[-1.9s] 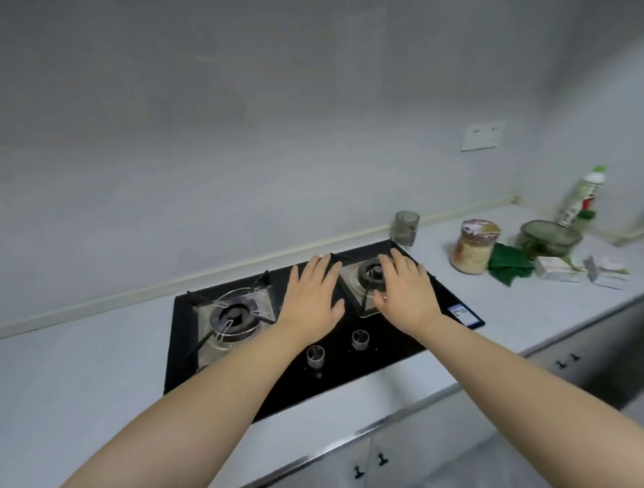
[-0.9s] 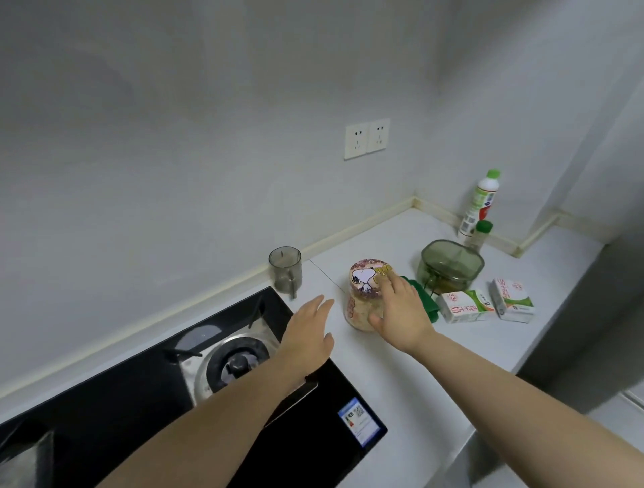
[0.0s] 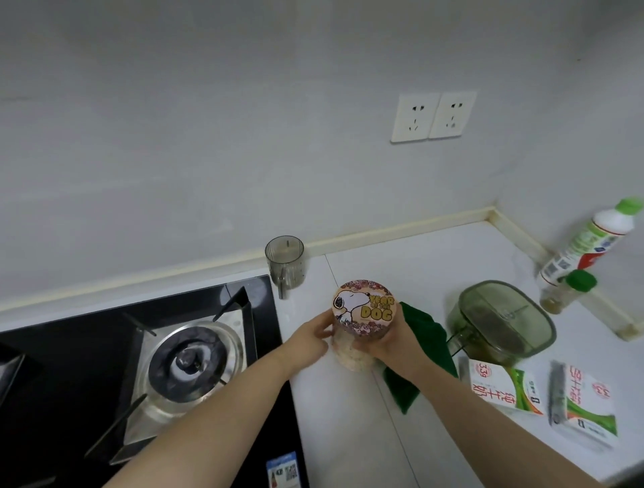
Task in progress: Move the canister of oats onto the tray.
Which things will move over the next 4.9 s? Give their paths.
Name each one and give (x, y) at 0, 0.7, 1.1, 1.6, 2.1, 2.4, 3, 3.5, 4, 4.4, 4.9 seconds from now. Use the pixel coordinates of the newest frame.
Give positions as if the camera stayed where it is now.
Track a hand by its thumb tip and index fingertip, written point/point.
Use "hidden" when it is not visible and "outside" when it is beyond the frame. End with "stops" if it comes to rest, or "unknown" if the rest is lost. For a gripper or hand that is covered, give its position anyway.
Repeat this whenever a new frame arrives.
oats jar with cartoon lid: (361, 322) (351, 311) (344, 278) (341, 282) (347, 283) (331, 293) (157, 387) outside outside outside hidden
gray ribbed transparent mug: (286, 262) (286, 262) (285, 264) (296, 262) (299, 278) (279, 293) (91, 387) outside outside hidden hidden
left hand: (313, 351)/(341, 308) (316, 318)/(327, 296) (285, 288)/(275, 284) (288, 273)/(290, 285) (278, 281)/(281, 297) (254, 294)/(262, 312) outside outside unknown
right hand: (352, 346)/(375, 301) (363, 277)/(339, 295) (364, 243)/(329, 258) (359, 245)/(324, 263) (372, 247)/(332, 259) (357, 257)/(317, 270) (152, 349)/(132, 361) outside outside outside unknown

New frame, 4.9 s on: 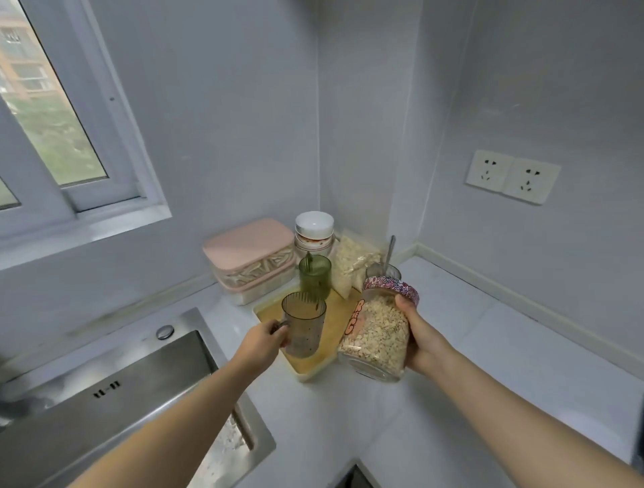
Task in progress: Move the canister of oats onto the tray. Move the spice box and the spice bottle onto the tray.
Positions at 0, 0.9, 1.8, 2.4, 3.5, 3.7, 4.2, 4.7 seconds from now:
oats jar with cartoon lid: (379, 329) (336, 294) (337, 292) (341, 286) (334, 291) (334, 291) (334, 291) hidden
gray ribbed transparent mug: (303, 323) (281, 289) (275, 288) (275, 288) (275, 288) (275, 288) (275, 288) hidden
left hand: (284, 326)/(287, 340) (262, 292)/(262, 299) (314, 312)/(318, 298) (320, 268)/(326, 287) (336, 301)/(338, 299) (359, 339)/(364, 315) outside unknown
right hand: (390, 296)/(375, 310) (334, 272)/(339, 275) (323, 303)/(348, 272) (346, 277)/(354, 270) (376, 298)/(369, 305) (394, 346)/(405, 332) outside unknown

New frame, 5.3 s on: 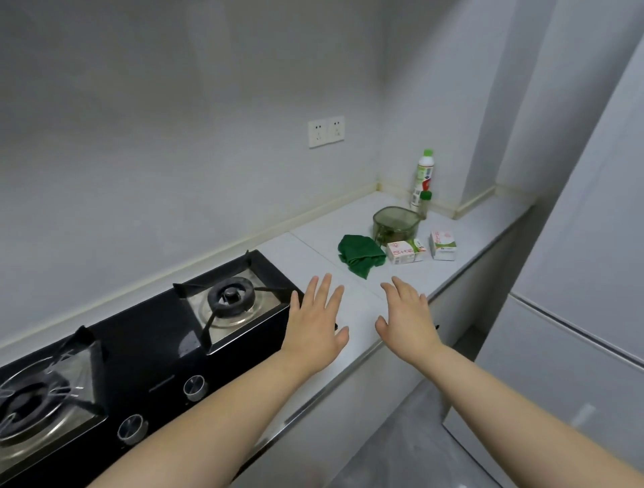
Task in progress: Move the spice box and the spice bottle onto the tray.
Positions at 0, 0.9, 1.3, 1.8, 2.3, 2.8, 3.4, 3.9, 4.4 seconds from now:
green transparent spice box: (395, 225) (395, 225) (399, 226) (392, 225) (394, 222) (392, 221) (371, 196) (333, 210) (277, 243)
small green-capped spice bottle: (424, 205) (424, 205) (424, 205) (424, 205) (427, 203) (416, 210) (406, 204) (363, 206) (316, 219)
left hand: (347, 321)/(339, 280) (399, 220)/(393, 214) (391, 215)/(387, 231) (387, 215)/(389, 228) (386, 215)/(388, 227) (384, 216)/(389, 227) (371, 197)/(379, 205) (335, 212)/(343, 222) (271, 248)/(281, 256)
right hand: (378, 313)/(383, 278) (418, 225)/(419, 218) (424, 216)/(432, 215) (407, 214)/(411, 217) (420, 197)/(431, 195) (412, 202)/(417, 202) (403, 191)/(407, 193) (359, 192)/(361, 193) (307, 204)/(310, 208)

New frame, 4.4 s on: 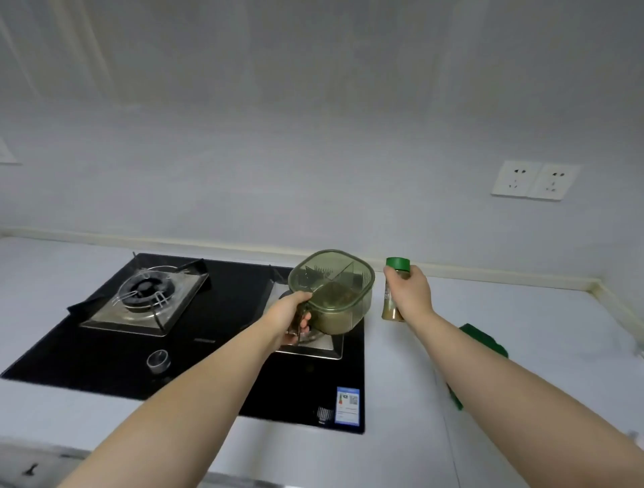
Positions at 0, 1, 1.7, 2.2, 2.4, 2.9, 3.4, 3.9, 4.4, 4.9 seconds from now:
green transparent spice box: (332, 290) outside outside outside outside outside outside outside outside outside
small green-capped spice bottle: (394, 290) (56, 309) outside outside outside outside outside outside outside outside
left hand: (308, 296)/(306, 313) outside outside outside outside outside outside outside outside outside
right hand: (387, 267)/(390, 273) (19, 301)/(32, 301) outside outside outside outside outside outside outside outside

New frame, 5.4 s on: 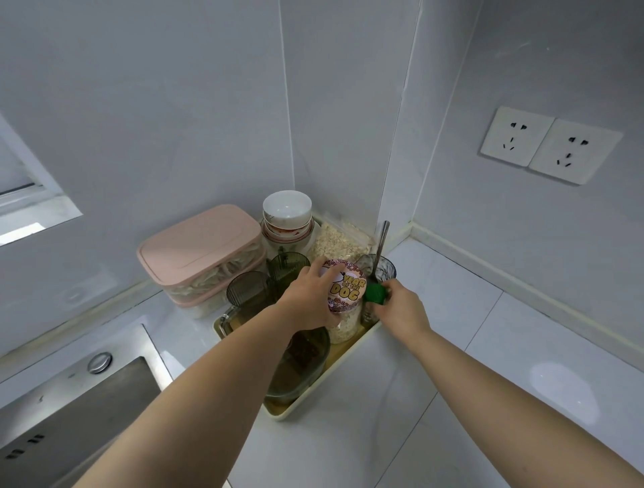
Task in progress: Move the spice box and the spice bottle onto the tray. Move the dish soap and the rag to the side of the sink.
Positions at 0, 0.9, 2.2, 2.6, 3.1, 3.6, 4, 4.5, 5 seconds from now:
left hand: (341, 318)/(343, 262) (341, 353)/(344, 296) unknown
right hand: (369, 303)/(380, 284) (391, 339)/(397, 308) unknown

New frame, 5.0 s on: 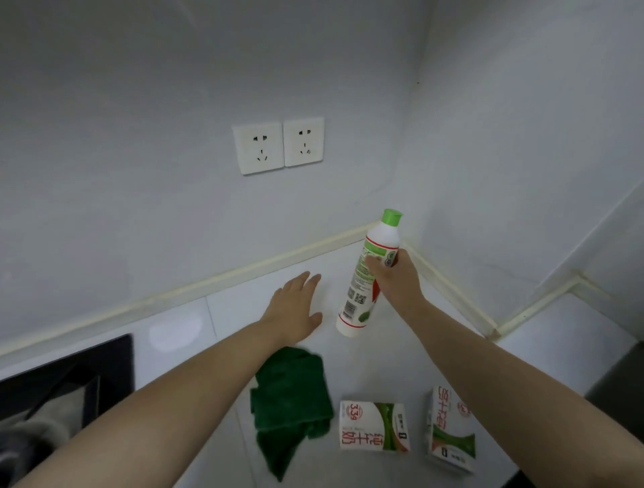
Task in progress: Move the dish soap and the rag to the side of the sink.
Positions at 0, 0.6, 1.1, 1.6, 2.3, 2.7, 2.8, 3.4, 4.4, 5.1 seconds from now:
white dish soap bottle with green cap: (368, 274) (331, 311) (299, 324) outside hidden hidden hidden hidden hidden hidden
green rag: (290, 405) (288, 420) (246, 430) outside hidden hidden hidden hidden hidden hidden
left hand: (323, 311)/(316, 270) (299, 414)/(294, 355) (240, 414)/(237, 390) outside unknown
right hand: (365, 260)/(374, 259) (328, 297)/(341, 291) (290, 313)/(307, 302) outside unknown

